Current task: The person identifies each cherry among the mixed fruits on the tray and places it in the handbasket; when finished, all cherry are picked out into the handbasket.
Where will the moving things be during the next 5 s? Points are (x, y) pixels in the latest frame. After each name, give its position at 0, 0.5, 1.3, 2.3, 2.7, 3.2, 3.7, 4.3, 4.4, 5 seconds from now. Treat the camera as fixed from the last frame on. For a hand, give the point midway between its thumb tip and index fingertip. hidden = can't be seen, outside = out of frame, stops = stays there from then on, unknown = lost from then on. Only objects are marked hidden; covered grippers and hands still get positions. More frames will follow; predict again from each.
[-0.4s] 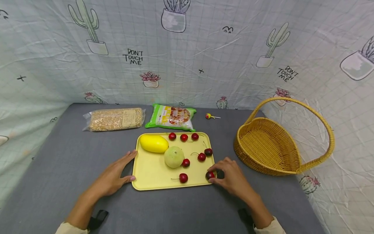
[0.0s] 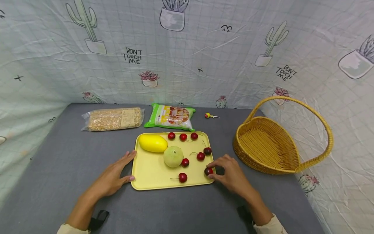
dark red cherry: (209, 172) (215, 162) (237, 144) (248, 137) (250, 135) (249, 134) (250, 134) (247, 137) stops
right hand: (206, 173) (213, 163) (237, 145) (247, 137) (248, 136) (248, 134) (249, 133) (247, 137) stops

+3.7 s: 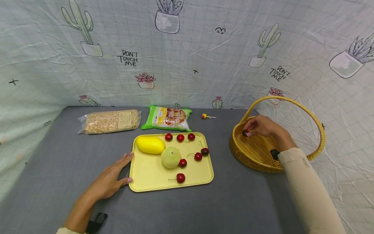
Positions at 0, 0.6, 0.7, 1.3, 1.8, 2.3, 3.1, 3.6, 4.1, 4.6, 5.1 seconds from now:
right hand: (245, 133) (243, 136) (243, 137) (244, 136) (244, 138) (230, 142) (202, 157) (186, 172) (178, 179) (177, 181) (182, 177)

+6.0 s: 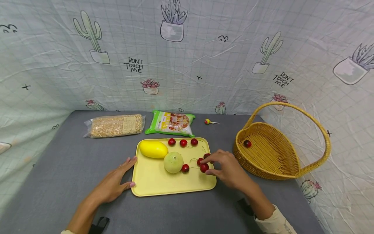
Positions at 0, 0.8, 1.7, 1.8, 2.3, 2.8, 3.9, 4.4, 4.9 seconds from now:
red cherry: (205, 168) (224, 154) (246, 146) (248, 145) (258, 143) stops
right hand: (202, 170) (222, 156) (245, 148) (247, 147) (257, 143) stops

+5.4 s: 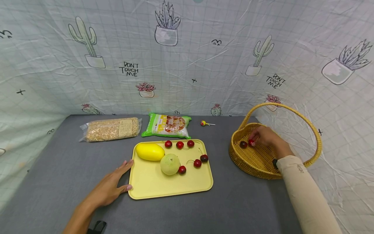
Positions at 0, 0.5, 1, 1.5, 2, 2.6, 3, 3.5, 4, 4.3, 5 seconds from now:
right hand: (249, 143) (250, 143) (251, 138) (249, 139) (240, 144) (226, 153) (216, 156) (200, 163) (191, 167) (188, 168) (183, 171)

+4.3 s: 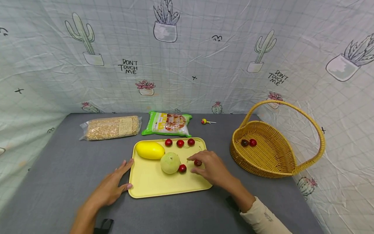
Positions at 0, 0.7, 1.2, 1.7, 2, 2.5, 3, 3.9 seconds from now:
red cherry: (182, 168) (182, 168) (182, 169) (183, 170) (186, 171) (190, 169) (198, 164) (216, 159)
right hand: (188, 166) (183, 169) (180, 171) (183, 173) (186, 174) (190, 172) (198, 167) (216, 162)

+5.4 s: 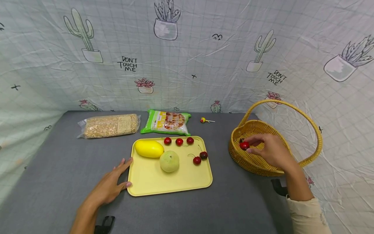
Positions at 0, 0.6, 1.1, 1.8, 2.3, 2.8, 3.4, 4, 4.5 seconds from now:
red cherry: (244, 146) (250, 142) (252, 140) (253, 142) (252, 145) (251, 148) stops
right hand: (245, 147) (251, 144) (252, 141) (253, 143) (252, 147) (252, 148) (251, 148) (252, 142) (245, 138)

